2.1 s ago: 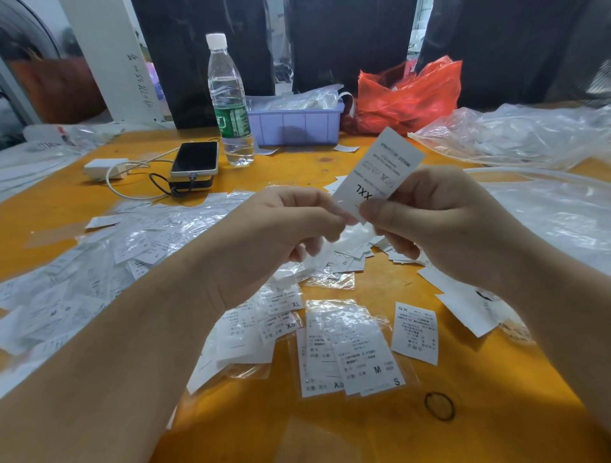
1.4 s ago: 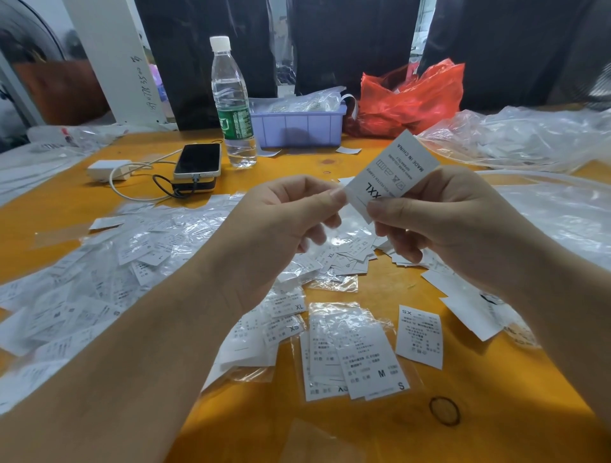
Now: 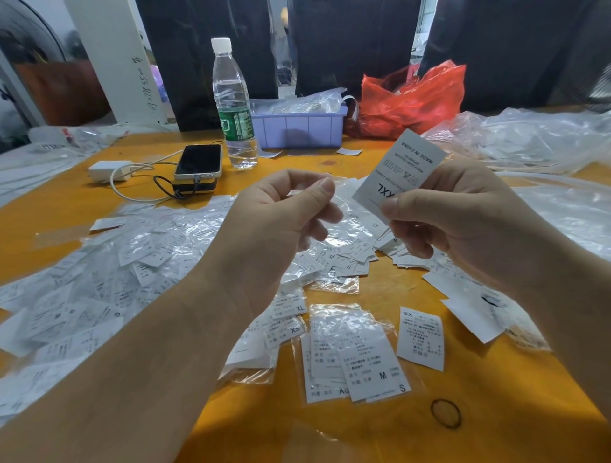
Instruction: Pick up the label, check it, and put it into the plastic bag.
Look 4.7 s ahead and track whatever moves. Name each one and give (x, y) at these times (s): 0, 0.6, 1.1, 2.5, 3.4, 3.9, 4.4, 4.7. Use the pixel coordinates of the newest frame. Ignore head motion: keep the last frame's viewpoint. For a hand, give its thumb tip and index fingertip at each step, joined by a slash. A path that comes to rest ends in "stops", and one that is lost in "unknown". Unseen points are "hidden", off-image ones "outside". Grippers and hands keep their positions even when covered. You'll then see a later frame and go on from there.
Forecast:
white XXL size label: (399, 177) (394, 180) (382, 183) (360, 205) (337, 192) (339, 200) (336, 213) (327, 221)
small clear plastic bag: hidden hidden (344, 203) (345, 204) (341, 189) (343, 197) (341, 209) (331, 217)
left hand: (334, 184)/(338, 190) (356, 204)/(363, 216) (354, 208)/(367, 216) (359, 206)/(364, 213) (370, 215)/(345, 177) (347, 203)/(327, 172) (340, 198)/(327, 185) (335, 207)/(326, 193)
right hand: (385, 208)/(369, 207) (377, 213)/(363, 214) (374, 212)/(352, 213) (369, 207)/(356, 217) (361, 210)/(356, 214) (351, 225)/(359, 236) (344, 227)/(358, 246) (345, 233)/(352, 254)

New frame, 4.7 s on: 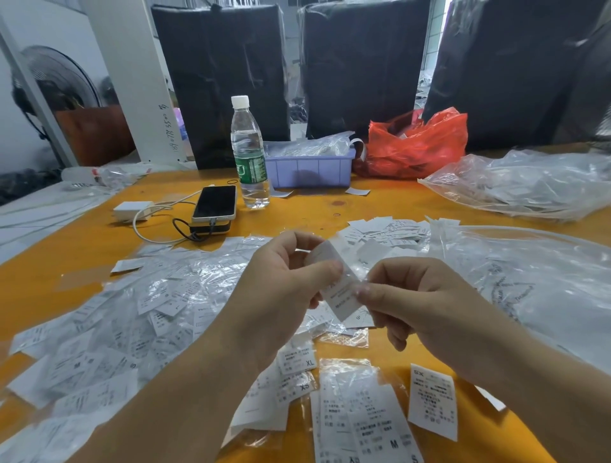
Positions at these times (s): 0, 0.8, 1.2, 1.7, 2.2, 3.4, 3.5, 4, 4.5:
white XXL size label: (336, 279) (321, 312) (332, 313) (360, 345) (372, 350) (373, 348) (382, 349) (374, 391) (377, 404)
small clear plastic bag: (340, 275) (323, 312) (333, 311) (360, 341) (371, 346) (373, 345) (381, 346) (373, 387) (376, 400)
left hand: (344, 264)/(335, 250) (339, 291)/(333, 294) (350, 292)/(344, 300) (343, 309)/(342, 314) (356, 321)/(353, 311) (356, 314)/(356, 305) (358, 322)/(357, 311) (350, 318)/(349, 321) (349, 331)/(346, 325)
right hand: (354, 295)/(360, 314) (347, 299)/(344, 310) (346, 293)/(348, 281) (356, 305)/(351, 294) (360, 313)/(354, 296) (362, 311)/(355, 291) (363, 309)/(356, 291) (362, 351)/(346, 316) (357, 367)/(341, 335)

